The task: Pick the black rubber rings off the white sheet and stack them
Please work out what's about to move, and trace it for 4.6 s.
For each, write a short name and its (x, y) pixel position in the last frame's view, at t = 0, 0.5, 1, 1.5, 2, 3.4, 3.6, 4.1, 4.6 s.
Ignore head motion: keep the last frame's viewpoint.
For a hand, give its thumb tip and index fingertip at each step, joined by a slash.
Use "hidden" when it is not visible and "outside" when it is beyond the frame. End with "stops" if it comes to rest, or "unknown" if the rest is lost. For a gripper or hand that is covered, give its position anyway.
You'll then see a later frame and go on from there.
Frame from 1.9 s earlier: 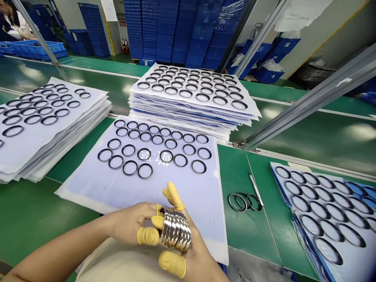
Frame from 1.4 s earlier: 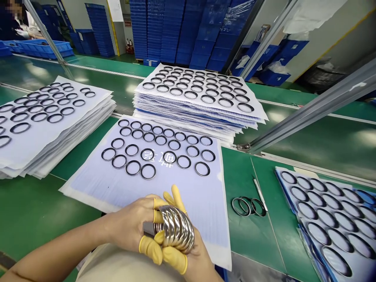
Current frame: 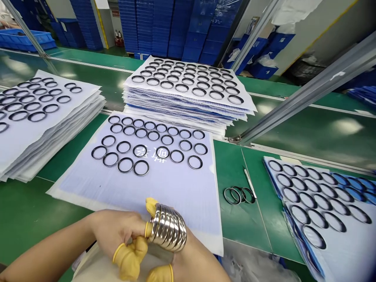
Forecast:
stack of shiny rings: (169, 228) (172, 230) (166, 228) (162, 213) (163, 208) (187, 183) (210, 188) (205, 188) (220, 207)
left hand: outside/(132, 266) (153, 222)/(159, 252) (162, 225)/(161, 233) (166, 217)/(163, 218) (166, 212)/(169, 211) (138, 203)/(146, 196) (137, 205)/(147, 198) (141, 211)/(151, 204) (142, 213)/(152, 206)
right hand: outside/(144, 216) outside/(161, 199) (153, 271)/(157, 202) (153, 259)/(154, 204) (158, 236)/(155, 201) (185, 187)/(184, 183) (205, 185)/(200, 180) (199, 193)/(200, 190) (219, 206)/(212, 197)

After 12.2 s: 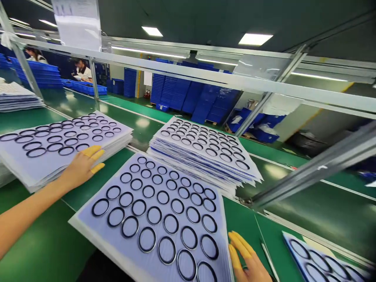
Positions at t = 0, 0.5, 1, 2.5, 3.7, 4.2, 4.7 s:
stack of shiny rings: (210, 193) (219, 199) (222, 199) hidden hidden hidden (249, 251)
black and silver ring: (199, 188) (200, 188) (199, 183) (219, 260) (226, 268) hidden hidden
black and silver ring: (186, 182) (186, 182) (186, 182) (186, 182) (186, 182) (187, 182) (217, 218)
left hand: (101, 164)/(105, 153) (200, 192)/(202, 188) (196, 184)/(201, 181) (206, 252)/(211, 250) (207, 262)/(209, 239) (189, 183)/(190, 179) (216, 209)/(210, 210)
right hand: (231, 250)/(229, 237) (213, 199)/(212, 196) (225, 202)/(220, 204) unknown

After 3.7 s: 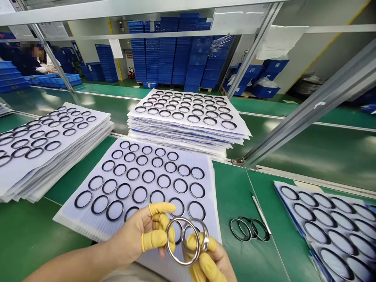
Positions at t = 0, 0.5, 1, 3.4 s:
stack of shiny rings: hidden hidden (220, 213) (200, 201)
black and silver ring: (173, 156) (172, 157) (195, 186) hidden
black and silver ring: (160, 152) (160, 152) (160, 152) (181, 187)
left hand: (167, 237)/(175, 211) (173, 157)/(174, 153) (188, 178)/(184, 180) (175, 176)/(174, 171)

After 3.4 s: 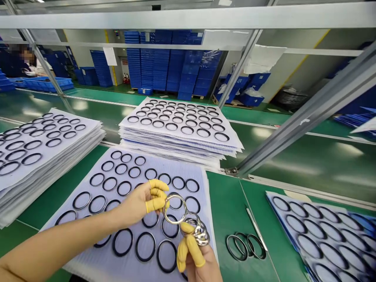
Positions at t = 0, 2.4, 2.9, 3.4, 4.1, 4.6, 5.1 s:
stack of shiny rings: (195, 230) hidden hidden (152, 230) hidden hidden (154, 257)
black and silver ring: (126, 157) (126, 157) (125, 159) (140, 203) hidden hidden hidden
black and silver ring: (116, 154) (116, 154) (116, 154) (116, 154) (116, 154) (113, 155) (143, 227)
left hand: (167, 199)/(167, 192) (146, 205)/(150, 200) (129, 159)/(129, 155) (128, 193)/(128, 200) (139, 201)/(142, 198) (114, 153)/(115, 149) (111, 221)/(125, 206)

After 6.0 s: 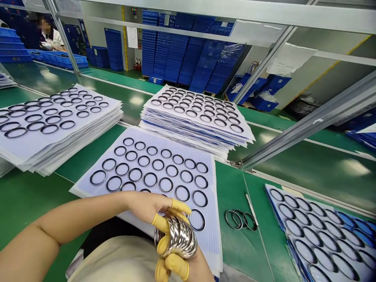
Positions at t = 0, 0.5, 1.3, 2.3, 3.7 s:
stack of shiny rings: (176, 237) (174, 232) (182, 226) (186, 233) (172, 223)
left hand: (171, 243)/(193, 219) (176, 220)/(183, 222) (162, 213)/(167, 214) (175, 248)/(170, 261) (161, 215)/(168, 229)
right hand: (171, 259)/(163, 252) (159, 260)/(153, 247) (169, 247)/(163, 236) (157, 272)/(152, 230) (168, 256)/(158, 232)

